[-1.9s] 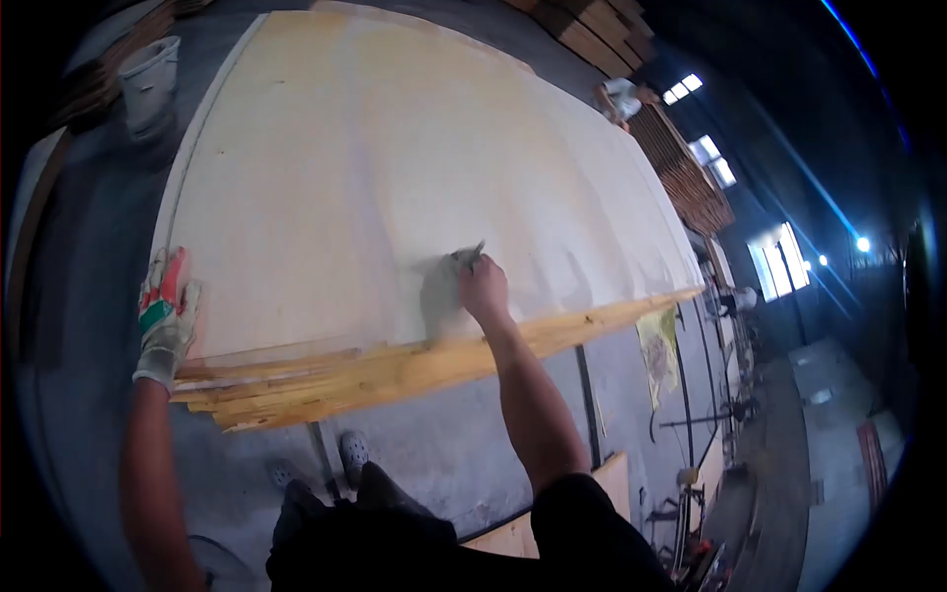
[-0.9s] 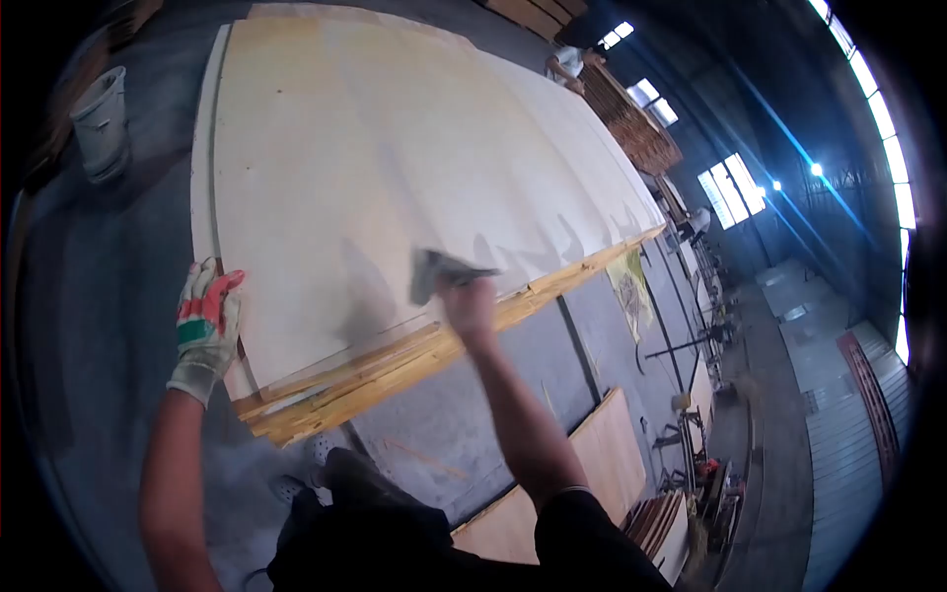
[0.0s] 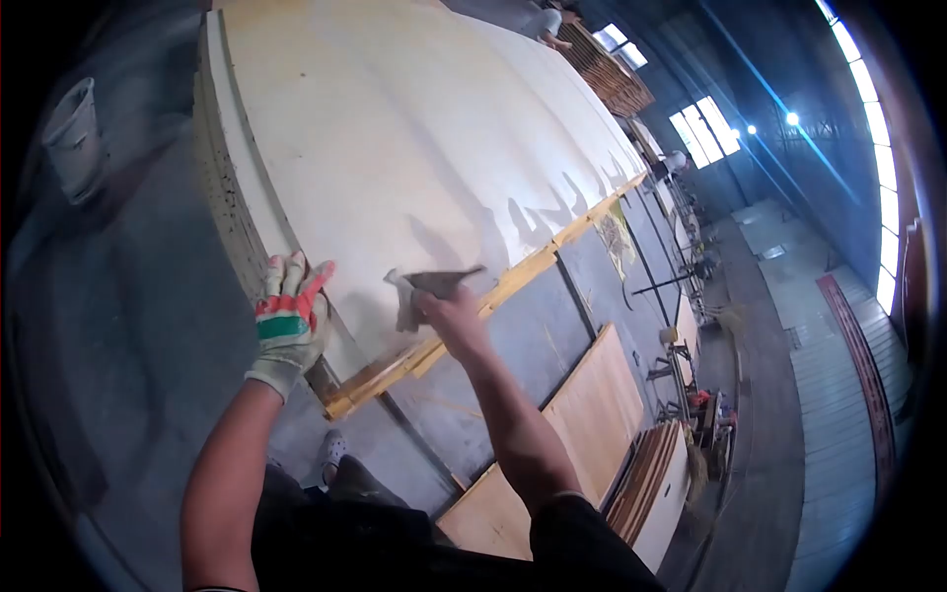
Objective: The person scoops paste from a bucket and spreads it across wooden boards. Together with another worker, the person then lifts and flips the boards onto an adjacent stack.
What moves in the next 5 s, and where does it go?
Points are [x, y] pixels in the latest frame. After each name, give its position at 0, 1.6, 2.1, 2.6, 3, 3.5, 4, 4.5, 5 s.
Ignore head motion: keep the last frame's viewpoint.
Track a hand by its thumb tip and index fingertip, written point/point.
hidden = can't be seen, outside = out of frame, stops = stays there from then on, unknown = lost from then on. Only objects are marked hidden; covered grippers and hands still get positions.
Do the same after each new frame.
putty scraper: [426, 287] hidden [207, 32] [206, 50] [209, 45] [253, 24] [236, 69] [252, 25] [210, 32]
large plywood board: hidden [302, 7] [302, 7] [283, 13] [292, 3] [306, 4] outside outside [363, 29]

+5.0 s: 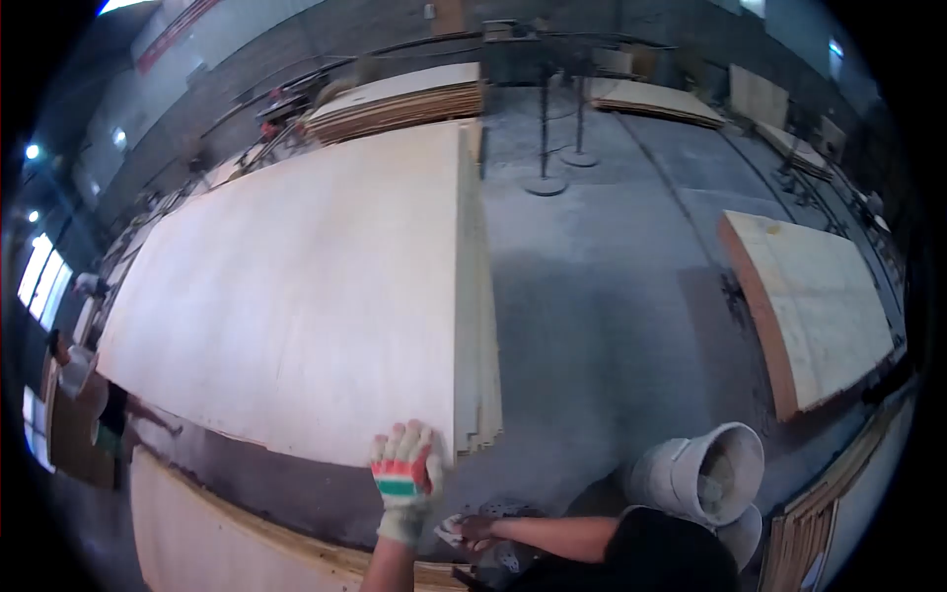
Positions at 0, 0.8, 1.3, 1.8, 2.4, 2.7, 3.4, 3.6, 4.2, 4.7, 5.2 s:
putty scraper: [453, 530] [728, 511] [716, 496] [705, 483] outside hidden hidden hidden hidden hidden outside
large plywood board: [303, 289] [186, 298] [186, 298] [186, 298] [186, 298] [186, 298] [186, 298] [186, 298] [186, 298] hidden hidden
left hand: [432, 462]/[423, 438] [592, 430]/[586, 411] [680, 495]/[683, 494] [674, 512]/[670, 507] outside unknown
right hand: [448, 537]/[452, 543] [730, 512]/[726, 518] [692, 468]/[689, 470] [709, 481]/[703, 479] outside unknown

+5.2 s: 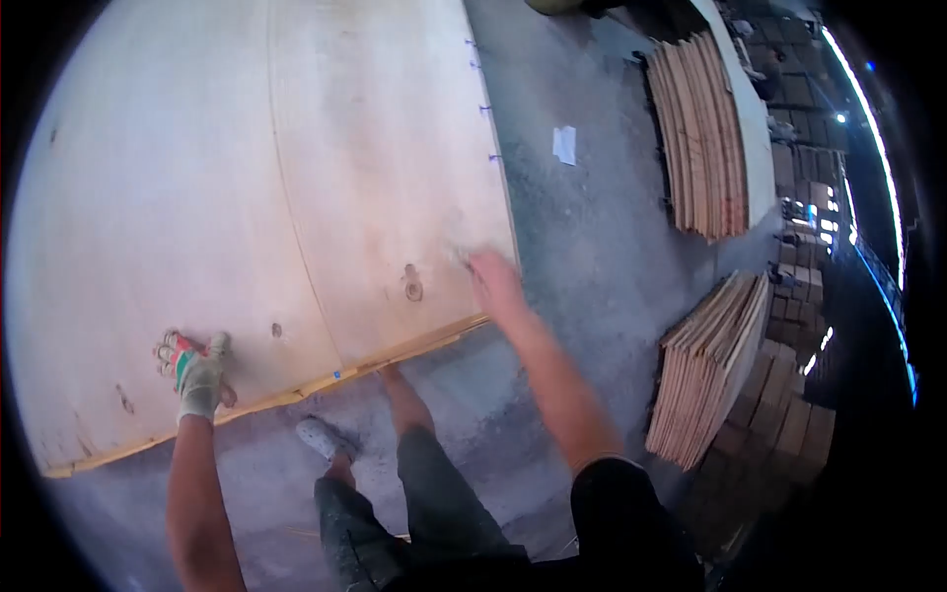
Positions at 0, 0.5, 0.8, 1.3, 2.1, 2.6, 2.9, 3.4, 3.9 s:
putty scraper: [463, 260] [433, 280] [429, 305] [446, 328] [270, 114] [369, 320] [311, 400] [248, 399] [188, 423]
left hand: [221, 341]/[167, 336] [210, 347]/[161, 323] [208, 349]/[158, 320] [206, 345]/[159, 313] [152, 268]/[108, 249] [132, 376]/[97, 353] [135, 388]/[98, 374] [136, 392]/[97, 379] [80, 441]/[57, 421]
right hand: [474, 278]/[470, 260] [431, 299]/[436, 292] [434, 324]/[435, 311] [455, 338]/[449, 319] [279, 120]/[272, 111] [366, 332]/[369, 317] [324, 401]/[316, 384] [256, 416]/[248, 399] [177, 425]/[186, 421]

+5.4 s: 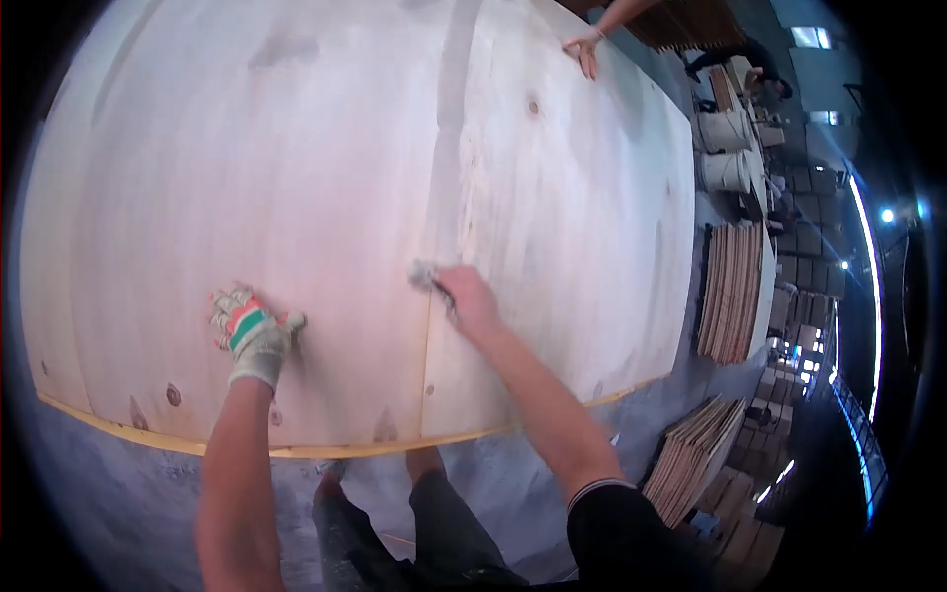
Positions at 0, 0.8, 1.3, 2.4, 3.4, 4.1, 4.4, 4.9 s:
putty scraper: [434, 281] [446, 419] [391, 448] [173, 388] [100, 414] [100, 128] [67, 240] [96, 372]
left hand: [295, 322]/[229, 283] [219, 385]/[177, 348] [227, 395]/[180, 358] [115, 405]/[106, 372] [49, 320]/[32, 290] [42, 270]/[31, 241] [40, 270]/[30, 240] [35, 363]/[24, 317]
right hand: [449, 293]/[437, 277] [439, 429]/[442, 415] [401, 458]/[401, 443] [181, 402]/[184, 392] [106, 426]/[102, 409] [103, 119]/[107, 116] [68, 255]/[67, 237] [97, 388]/[99, 375]

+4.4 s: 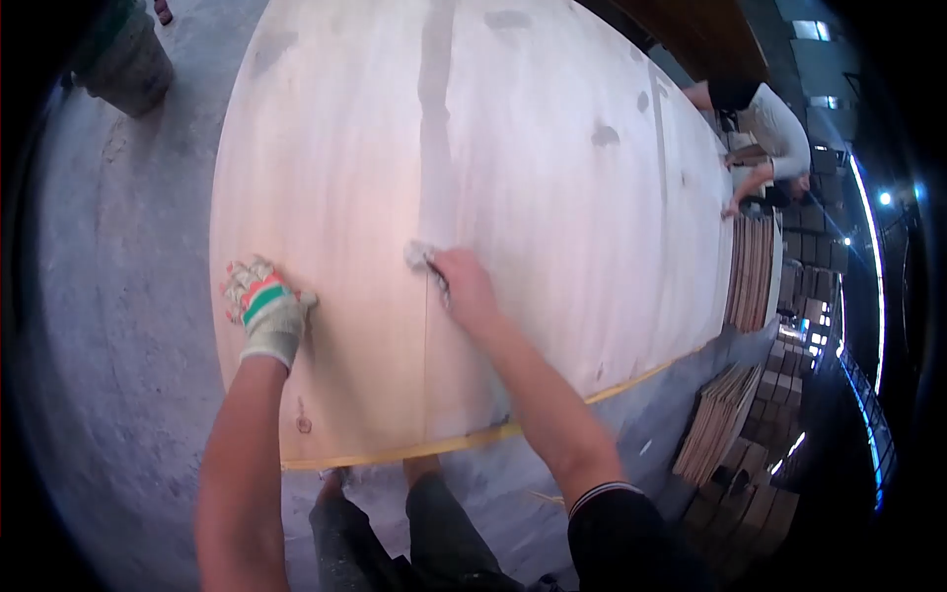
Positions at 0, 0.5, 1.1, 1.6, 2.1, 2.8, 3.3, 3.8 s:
putty scraper: [429, 263] [446, 396] [425, 381] [344, 440] [417, 453] [343, 451] hidden hidden
left hand: [305, 301]/[249, 258] [286, 430]/[248, 373] [281, 420]/[249, 364] [213, 461]/[203, 433] [208, 535]/[206, 524] [122, 480]/[121, 472] unknown
right hand: [439, 281]/[431, 260] [447, 412]/[448, 397] [443, 393]/[443, 377] [341, 457]/[343, 448] [412, 454]/[407, 449] [360, 464]/[356, 452] unknown

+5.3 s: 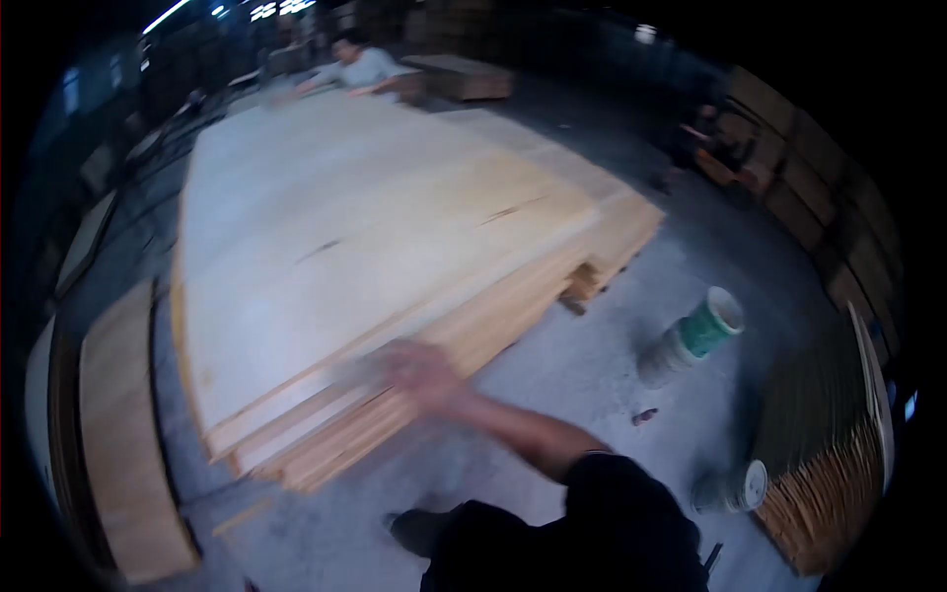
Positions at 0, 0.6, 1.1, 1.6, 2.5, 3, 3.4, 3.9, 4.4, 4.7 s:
putty scraper: [363, 370] [294, 332] [341, 267] [420, 228] [387, 211] [302, 251] [244, 233] [254, 187] [328, 135] [376, 149]
left hand: [256, 586]/[232, 575] [156, 487]/[156, 476] [201, 264]/[205, 248] [261, 189]/[265, 177] [279, 174]/[281, 162] [270, 189]/[275, 175] [258, 174]/[267, 169] [235, 154]/[242, 151] [256, 162]/[257, 154] [256, 159]/[256, 151]
right hand: [390, 371]/[379, 356] [296, 342]/[300, 335] [336, 264]/[350, 267] [423, 223]/[431, 228] [386, 214]/[394, 211] [295, 254]/[305, 257] [239, 237]/[247, 231] [251, 188]/[256, 188] [328, 136]/[327, 138] [372, 151]/[379, 153]

